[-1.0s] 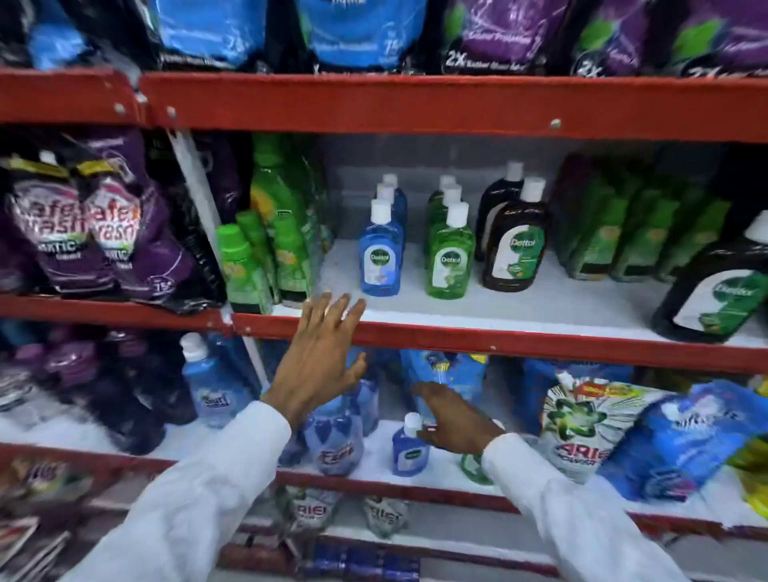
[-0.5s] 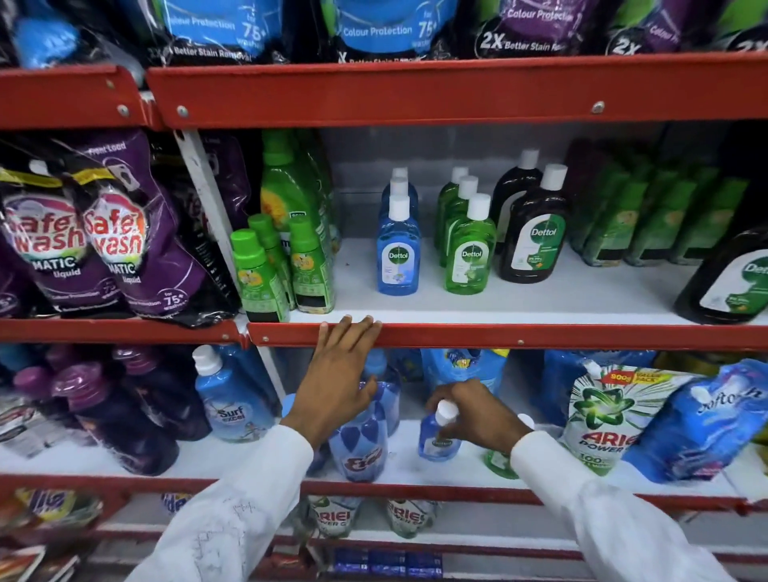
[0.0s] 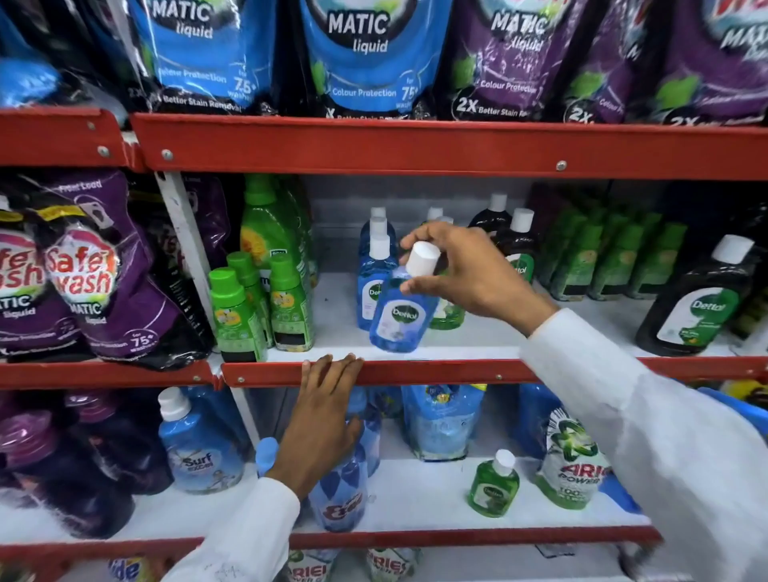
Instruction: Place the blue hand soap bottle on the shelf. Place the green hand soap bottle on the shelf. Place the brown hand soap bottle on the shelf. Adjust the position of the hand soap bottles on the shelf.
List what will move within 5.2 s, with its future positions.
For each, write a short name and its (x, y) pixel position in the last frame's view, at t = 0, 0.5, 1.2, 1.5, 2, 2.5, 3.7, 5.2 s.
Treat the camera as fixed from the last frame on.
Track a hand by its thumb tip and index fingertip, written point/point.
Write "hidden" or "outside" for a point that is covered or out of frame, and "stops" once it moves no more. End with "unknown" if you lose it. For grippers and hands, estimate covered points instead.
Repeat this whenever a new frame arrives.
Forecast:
blue Dettol bottle: (404, 306) (380, 310) stops
green Dettol bottle: (494, 486) (494, 486) (494, 486) (494, 482) (508, 341) (454, 305) stops
large brown Dettol bottle: (698, 305) (698, 305) (698, 305) (698, 305) (698, 305) (698, 305) (677, 293) (525, 299)
left hand: (357, 421)/(359, 363) (354, 415)/(355, 357) (427, 395)/(419, 357) (425, 390)/(420, 356) (426, 388)/(422, 357) (427, 388)/(423, 357) (508, 367)/(507, 355) (513, 331)/(499, 323)
right hand: (399, 294)/(405, 254) (372, 288)/(371, 251) (511, 464)/(514, 426) (497, 492)/(492, 467) (514, 341)/(514, 308) (456, 296)/(457, 268) (629, 304)/(706, 304) (543, 332)/(548, 310)

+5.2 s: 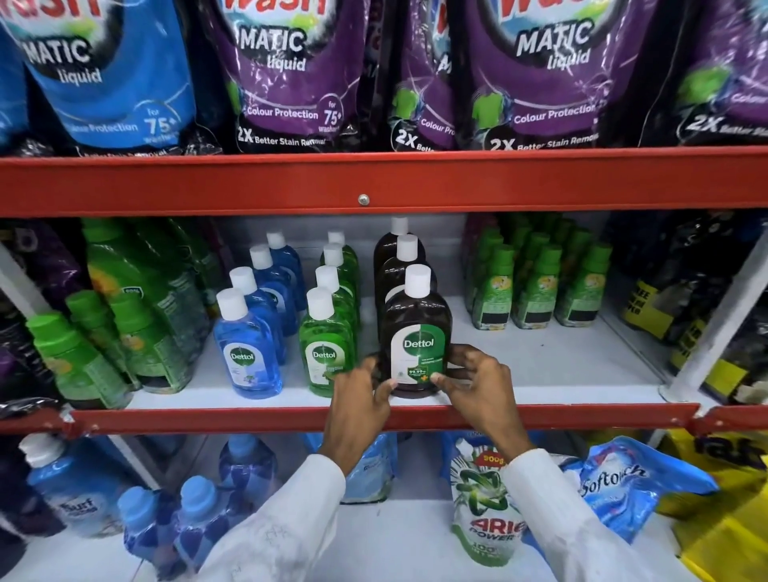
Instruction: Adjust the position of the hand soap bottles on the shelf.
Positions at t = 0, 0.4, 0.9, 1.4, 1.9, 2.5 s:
left hand: (395, 376)/(385, 366) (347, 391)/(346, 373) (308, 379)/(311, 362) (304, 380)/(300, 358) (242, 383)/(232, 360) (236, 384)/(230, 366)
right hand: (433, 377)/(444, 350) (454, 375)/(464, 354) (347, 377)/(349, 361) (349, 378)/(358, 359) (263, 382)/(261, 363) (269, 378)/(275, 366)

